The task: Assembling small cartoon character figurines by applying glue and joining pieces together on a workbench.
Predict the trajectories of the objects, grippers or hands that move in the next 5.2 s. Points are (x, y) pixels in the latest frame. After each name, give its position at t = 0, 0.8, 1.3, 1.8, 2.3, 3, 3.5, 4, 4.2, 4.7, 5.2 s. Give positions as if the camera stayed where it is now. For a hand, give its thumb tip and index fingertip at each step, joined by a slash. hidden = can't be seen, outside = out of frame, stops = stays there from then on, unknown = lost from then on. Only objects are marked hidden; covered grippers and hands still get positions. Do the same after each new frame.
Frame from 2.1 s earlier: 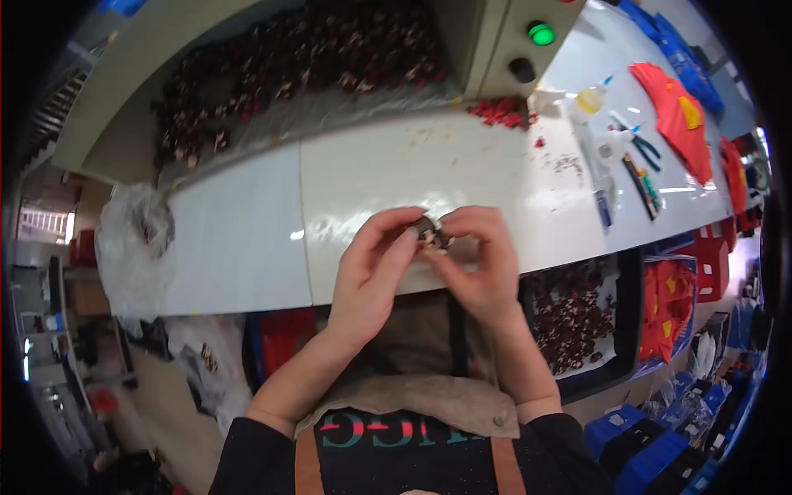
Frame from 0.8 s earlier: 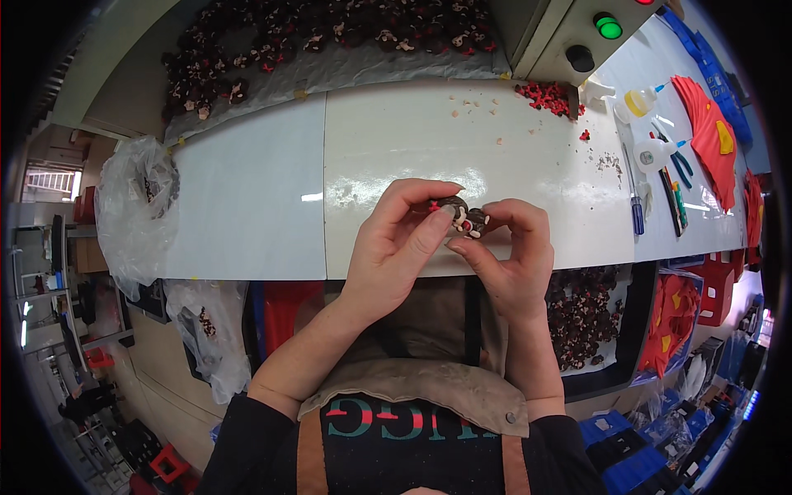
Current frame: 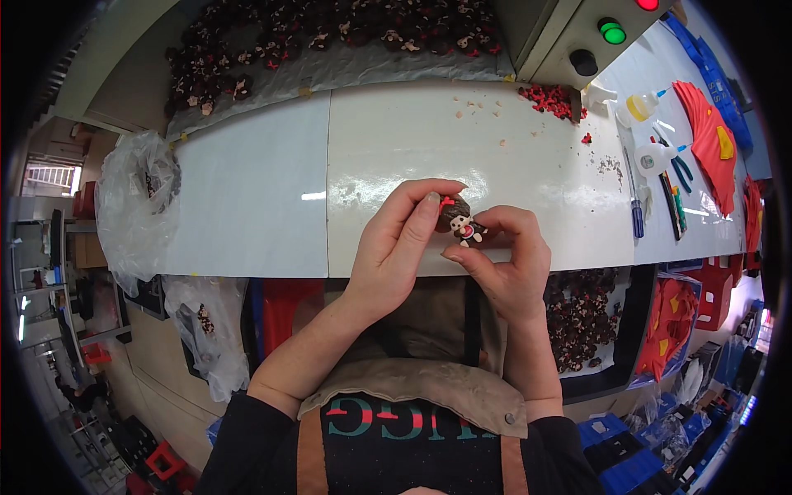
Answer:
small brown cartoon figurine with red bow: (460, 222) (449, 212) (455, 216) (467, 207) (525, 198) (507, 188) (461, 218) (473, 220) (475, 225) (516, 209) (504, 237)
left hand: (428, 200)/(455, 189) (431, 228)/(444, 173) (439, 226)/(449, 175) (441, 208)/(464, 172) (531, 230)/(533, 160) (509, 211)/(502, 152) (432, 185)/(486, 198) (442, 177)/(494, 207) (449, 184)/(496, 216) (496, 184)/(523, 201) (490, 211)/(517, 217)
right hand: (444, 256)/(479, 218) (446, 244)/(473, 212) (451, 245)/(483, 218) (455, 242)/(495, 211) (520, 234)/(551, 197) (532, 250)/(562, 209) (498, 236)/(508, 213) (486, 240)/(505, 209) (477, 244)/(501, 214) (507, 230)/(530, 207) (500, 250)/(528, 209)

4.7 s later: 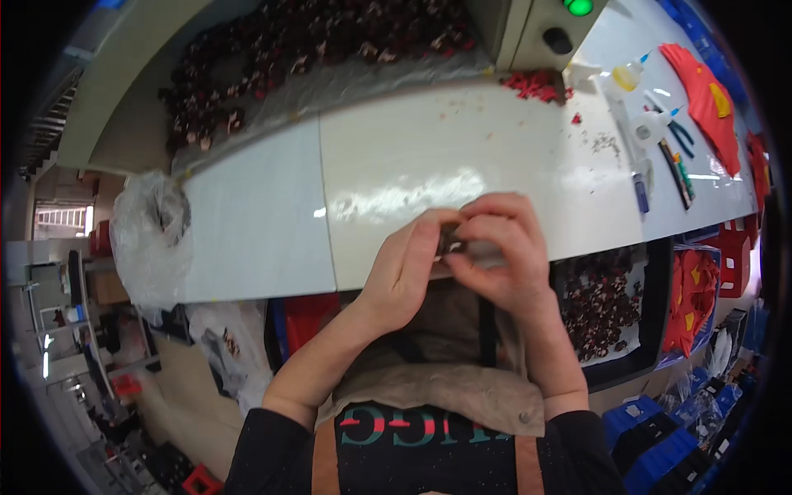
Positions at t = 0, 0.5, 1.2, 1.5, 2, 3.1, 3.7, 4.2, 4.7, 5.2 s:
small brown cartoon figurine with red bow: (449, 240) (428, 273) (451, 254) (418, 262) (427, 246) (437, 230) (451, 250) (597, 344) hidden hidden
left hand: (419, 226)/(459, 230) (400, 258)/(443, 250) (376, 443)/(388, 350) unknown
right hand: (450, 258)/(459, 237) (435, 281)/(439, 247) (441, 271)/(461, 231) (415, 278)/(426, 244) (425, 261)/(437, 226) (438, 246)/(454, 216) (445, 269)/(459, 242) (588, 353)/(597, 339) (594, 321)/(597, 298) (438, 290)/(447, 260)

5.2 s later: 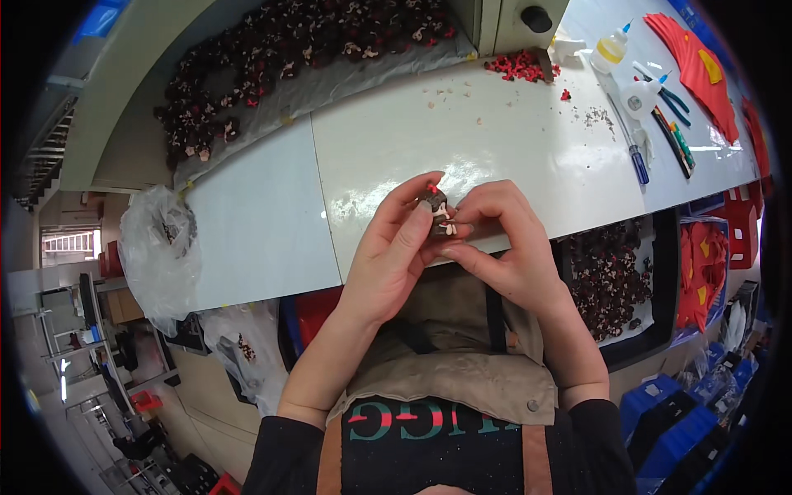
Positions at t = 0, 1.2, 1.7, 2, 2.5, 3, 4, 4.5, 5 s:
small brown cartoon figurine with red bow: (439, 213) (439, 216) (438, 217) (438, 216) (438, 219) (454, 223) (452, 231) stops
left hand: (414, 204)/(432, 175) (418, 206)/(432, 179) (416, 209)/(431, 178) (417, 213)/(436, 184) (417, 214)/(431, 186) (440, 224)/(448, 185) (440, 231)/(453, 193) (456, 242)/(460, 191) (449, 241)/(456, 194)
right hand: (454, 249)/(463, 216) (451, 235)/(459, 219) (451, 235)/(458, 220) (452, 234)/(459, 217) (448, 244)/(455, 221) (474, 223)/(468, 197) (474, 235)/(461, 209) stops

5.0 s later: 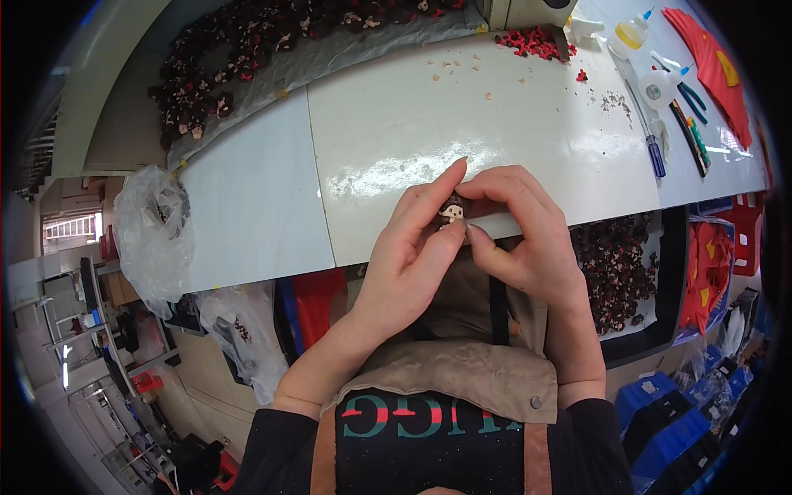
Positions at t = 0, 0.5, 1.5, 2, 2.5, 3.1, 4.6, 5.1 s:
small brown cartoon figurine with red bow: (453, 213) (443, 217) (490, 210) (406, 231) (374, 238) (380, 233) (448, 182) (512, 182)
white glue bottle with blue nozzle: (658, 88) (658, 88) (658, 88) (658, 88) (649, 118) (523, 256) (663, 131) (677, 101)
left hand: (449, 226)/(460, 170) (443, 232)/(450, 170) (504, 199)/(518, 158) (395, 217)/(432, 185) (356, 233)/(389, 201) (363, 230)/(391, 199) (459, 208)/(443, 143) (525, 214)/(510, 147)
right hand: (481, 226)/(471, 193) (471, 229)/(458, 195) (519, 209)/(517, 168) (669, 97)/(689, 92) (621, 125)/(623, 106) (471, 297)/(511, 241) (651, 141)/(654, 131) (681, 110)/(694, 101)

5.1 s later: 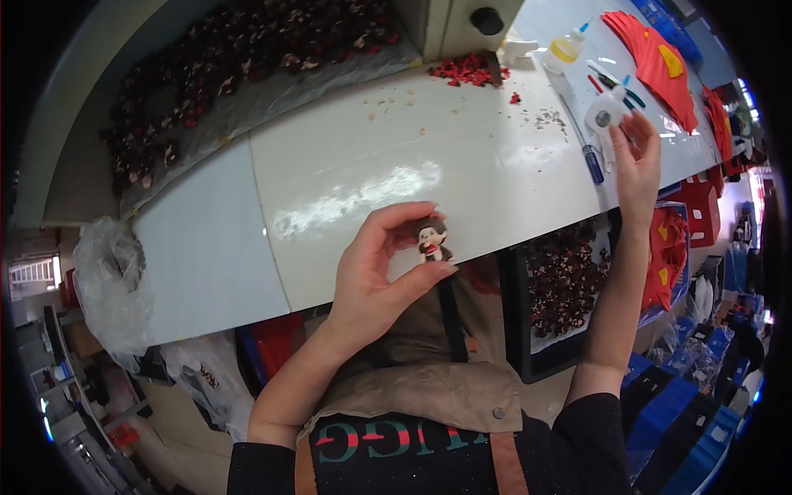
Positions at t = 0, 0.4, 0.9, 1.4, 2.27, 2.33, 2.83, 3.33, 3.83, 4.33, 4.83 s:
small brown cartoon figurine with red bow: (432, 241) (450, 236) (428, 247) (447, 222) (466, 215) (467, 214) (467, 219) (468, 224) (466, 227) (464, 228) (451, 222)
left hand: (447, 269)/(427, 206) (462, 263)/(436, 203) (436, 271)/(424, 213) (445, 231)/(449, 198) (463, 218)/(467, 195) (467, 217)/(471, 194) (464, 215)/(468, 200) (465, 217)/(470, 205) (438, 202)/(463, 207) (440, 206)/(462, 210) (429, 207)/(451, 201)
right hand: (610, 121)/(625, 107) (600, 123)/(616, 111) (454, 254)/(462, 217) (454, 237)/(478, 204) (470, 229)/(501, 204) stops

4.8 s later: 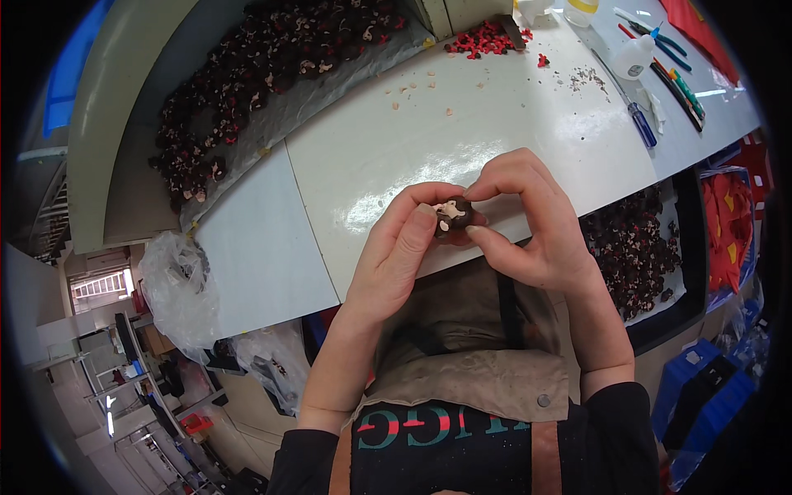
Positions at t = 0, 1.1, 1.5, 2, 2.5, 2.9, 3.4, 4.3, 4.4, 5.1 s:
small brown cartoon figurine with red bow: (453, 214) (444, 219) (451, 208) (466, 215) (479, 219) (485, 216) (470, 212) (437, 213) (439, 213) (479, 211)
left hand: (421, 202)/(459, 190) (432, 215)/(456, 196) (406, 199)/(452, 179) (467, 239)/(458, 174) (484, 235)/(484, 180) (467, 214)/(497, 187) (447, 208)/(485, 186) (404, 208)/(449, 181) (406, 208)/(451, 181) (436, 209)/(489, 194)
right hand: (483, 230)/(484, 195) (476, 235)/(474, 202) (483, 231)/(499, 208) (490, 220)/(499, 196) (491, 226)/(507, 187) (495, 224)/(516, 196) (483, 224)/(493, 186) (451, 221)/(440, 184) (452, 221)/(442, 185) (561, 224)/(557, 210)

